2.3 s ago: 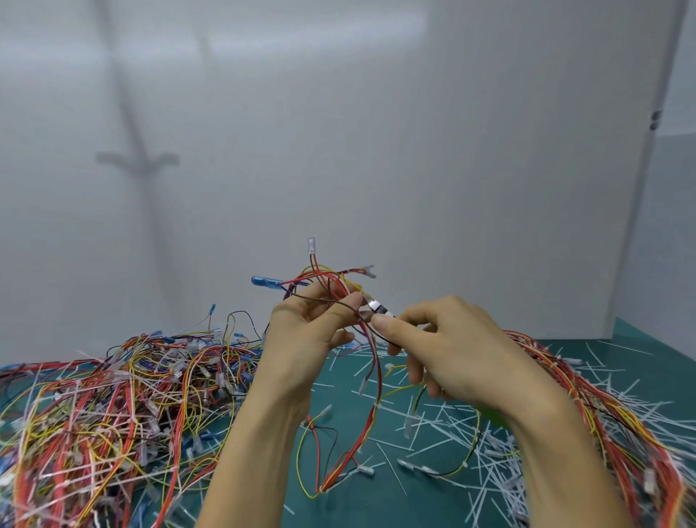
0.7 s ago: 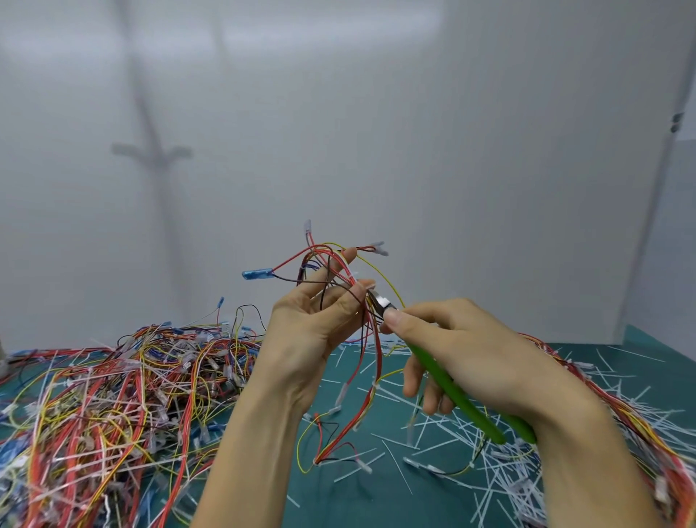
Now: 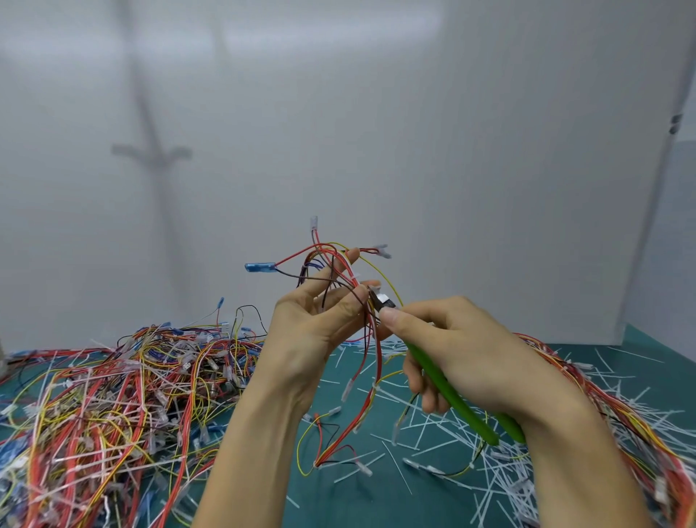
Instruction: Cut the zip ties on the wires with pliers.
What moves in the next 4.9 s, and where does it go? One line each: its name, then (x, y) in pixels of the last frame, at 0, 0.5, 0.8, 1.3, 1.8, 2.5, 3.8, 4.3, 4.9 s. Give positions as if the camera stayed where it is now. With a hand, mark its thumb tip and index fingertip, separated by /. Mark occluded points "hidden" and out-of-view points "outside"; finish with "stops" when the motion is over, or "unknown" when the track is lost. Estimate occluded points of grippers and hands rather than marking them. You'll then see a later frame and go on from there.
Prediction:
green-handled cutting pliers: (428, 367) (447, 322) (440, 337) (453, 315) (427, 306) (422, 367) (418, 363) (417, 370) (409, 370)
multicolored wire harness: (364, 310) (354, 325) (350, 327) (312, 331) (350, 326) (328, 326) (331, 328) stops
left hand: (369, 292)/(362, 252) (354, 303)/(345, 276) (344, 310)/(344, 277) (345, 306)/(335, 268) (391, 305)/(349, 267) (356, 285)/(319, 256) (365, 291)/(335, 261) (360, 297)/(334, 269) (359, 296)/(335, 272)
right hand: (379, 304)/(370, 329) (419, 261)/(405, 294) (404, 332)/(397, 330) (406, 305)/(400, 301) (384, 300)/(386, 298) (375, 308)/(389, 359) (376, 304)/(383, 360) (371, 306)/(384, 361) (366, 304)/(381, 359)

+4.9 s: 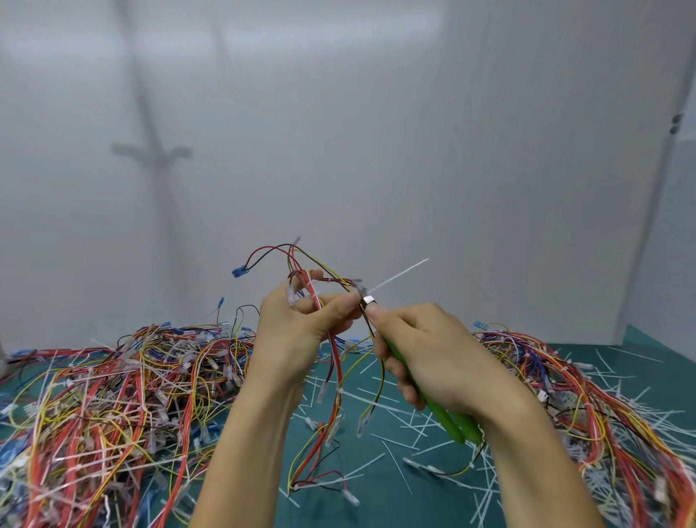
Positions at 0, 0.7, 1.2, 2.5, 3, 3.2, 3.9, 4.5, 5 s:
green-handled cutting pliers: (409, 370) (405, 367) (407, 321) (471, 298) (452, 309) (447, 308) (437, 327) (414, 370) (409, 372)
multicolored wire harness: (328, 332) (323, 332) (364, 330) (398, 314) (360, 339) (362, 341) (341, 342) (360, 343) (360, 345)
left hand: (359, 296)/(335, 271) (343, 287)/(325, 276) (326, 276)/(354, 287) (401, 351)/(403, 343) (377, 318)/(377, 320) (372, 308)/(383, 314) (350, 294)/(358, 295) (354, 295)/(363, 296) (354, 298)/(365, 304)
right hand: (366, 304)/(381, 359) (366, 296)/(375, 352) (362, 323)/(381, 322) (427, 279)/(447, 278) (401, 286)/(414, 295) (396, 299)/(416, 301) (421, 262)/(406, 301) (363, 302)/(376, 350) (363, 303)/(376, 359)

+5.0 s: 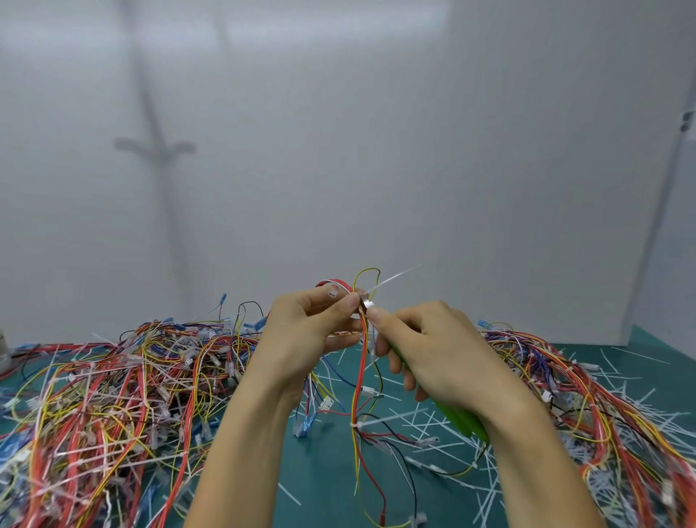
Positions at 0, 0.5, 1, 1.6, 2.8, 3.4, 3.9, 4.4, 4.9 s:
green-handled cutting pliers: (413, 370) (414, 374) (412, 376) (405, 374) (402, 368) (420, 327) (450, 326) (441, 329) (450, 312)
multicolored wire harness: (363, 343) (363, 344) (363, 344) (360, 345) (364, 343) (376, 333) (398, 345) (378, 334) (388, 334)
left hand: (357, 295)/(369, 301) (355, 299)/(366, 305) (354, 297)/(367, 301) (351, 302)/(356, 317) (363, 293)/(362, 298) (374, 289)/(383, 305) (391, 353)/(406, 372) (368, 301)/(384, 312) (378, 298)/(392, 307)
right hand: (367, 301)/(379, 357) (365, 302)/(375, 359) (363, 299)/(377, 358) (362, 302)/(370, 356) (370, 291)/(372, 347) (376, 293)/(380, 308) (414, 282)/(411, 296) (402, 292)/(396, 303) (407, 278)/(419, 302)

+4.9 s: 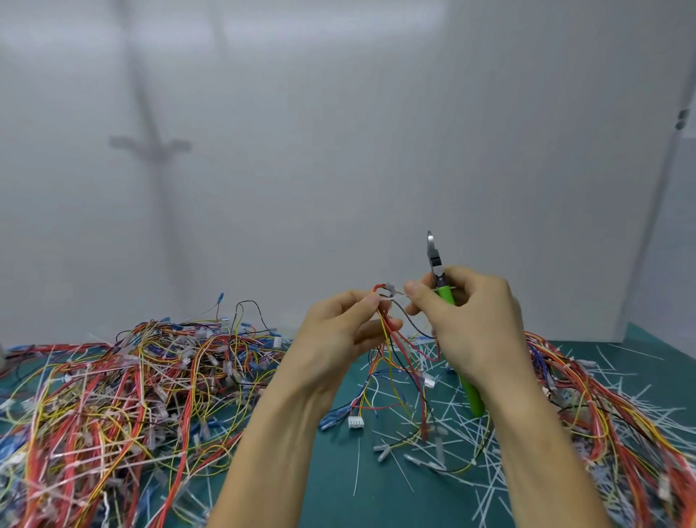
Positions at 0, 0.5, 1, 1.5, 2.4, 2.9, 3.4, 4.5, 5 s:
green-handled cutting pliers: (449, 310) (450, 312) (439, 306) (443, 346) (423, 366) (418, 366) (417, 366) (409, 368) (408, 365)
multicolored wire harness: (387, 332) (382, 336) (390, 350) (364, 327) (365, 328) (364, 326) (368, 328) (359, 327) (357, 331)
left hand: (377, 296)/(391, 305) (377, 299)/(379, 309) (390, 329)/(402, 326) (359, 299)/(363, 294) (364, 294)/(366, 280) (358, 295)/(362, 277) (364, 296)/(364, 281) (358, 299)/(357, 290) (357, 309)/(365, 284)
right hand: (406, 276)/(418, 300) (407, 275)/(416, 297) (397, 268)/(404, 287) (394, 290)/(400, 308) (370, 303)/(384, 353) (370, 297)/(378, 348) (371, 296)/(381, 349) (363, 297)/(377, 352) (370, 294)/(372, 345)

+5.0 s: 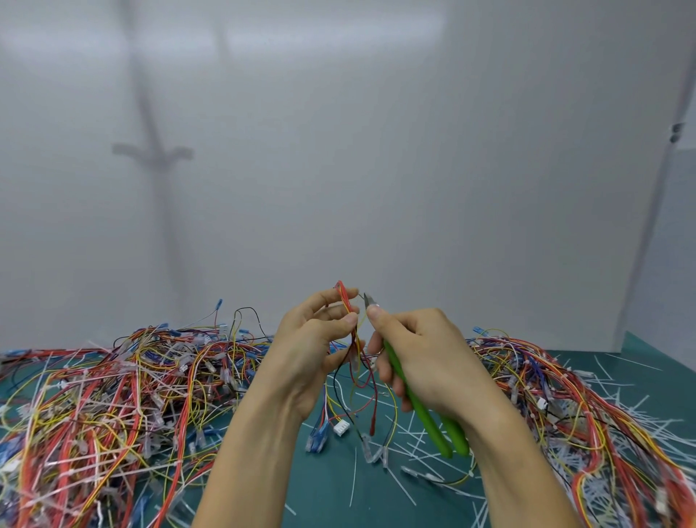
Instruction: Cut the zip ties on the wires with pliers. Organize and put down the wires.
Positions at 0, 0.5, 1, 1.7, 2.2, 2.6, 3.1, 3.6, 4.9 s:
green-handled cutting pliers: (405, 376) (444, 417) (467, 441) (397, 451) stops
multicolored wire harness: (355, 340) (331, 336) (315, 333) (324, 327) (415, 371) (348, 377) (348, 328) (454, 322) (414, 325)
left hand: (355, 317)/(363, 293) (300, 283)/(315, 299) (302, 289)/(323, 286) (321, 306)/(343, 268) (359, 413)/(385, 407) (333, 296)/(362, 326) (366, 329)/(366, 304) (375, 310)/(379, 294) (329, 302)/(328, 286)
right hand: (368, 303)/(369, 354) (408, 373)/(433, 375) (393, 405)/(415, 392) (390, 335)/(373, 349) (399, 317)/(390, 318) (350, 398)/(347, 365) (417, 295)/(404, 285) (438, 268)/(428, 266) (420, 286)/(399, 284)

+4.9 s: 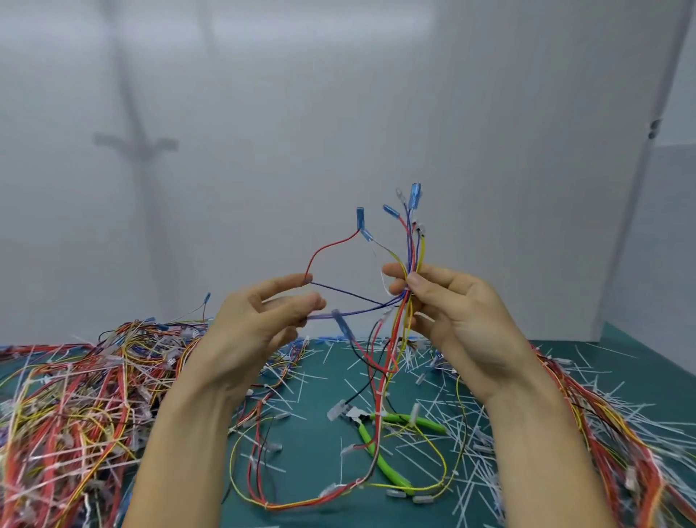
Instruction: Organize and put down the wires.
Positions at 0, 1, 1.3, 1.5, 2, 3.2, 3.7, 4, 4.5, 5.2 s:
multicolored wire harness: (400, 316) (359, 315) (320, 304) (317, 303) (319, 302) (364, 303) (443, 301) (443, 305) (421, 306) (423, 313)
left hand: (316, 293)/(316, 278) (377, 309)/(385, 292) (326, 281)/(331, 264) (320, 279)/(327, 256) (313, 274)/(325, 254) (358, 271)/(377, 277) (368, 408)/(363, 411) (333, 371)/(311, 383) (299, 295)/(309, 314) (302, 291)/(323, 303)
right hand: (406, 278)/(385, 276) (409, 261)/(395, 243) (393, 292)/(392, 278) (373, 310)/(365, 306) (402, 298)/(389, 296) (354, 290)/(350, 283) (463, 248)/(459, 245) (474, 256)/(468, 255) (465, 261)/(459, 258) (469, 265)/(463, 263)

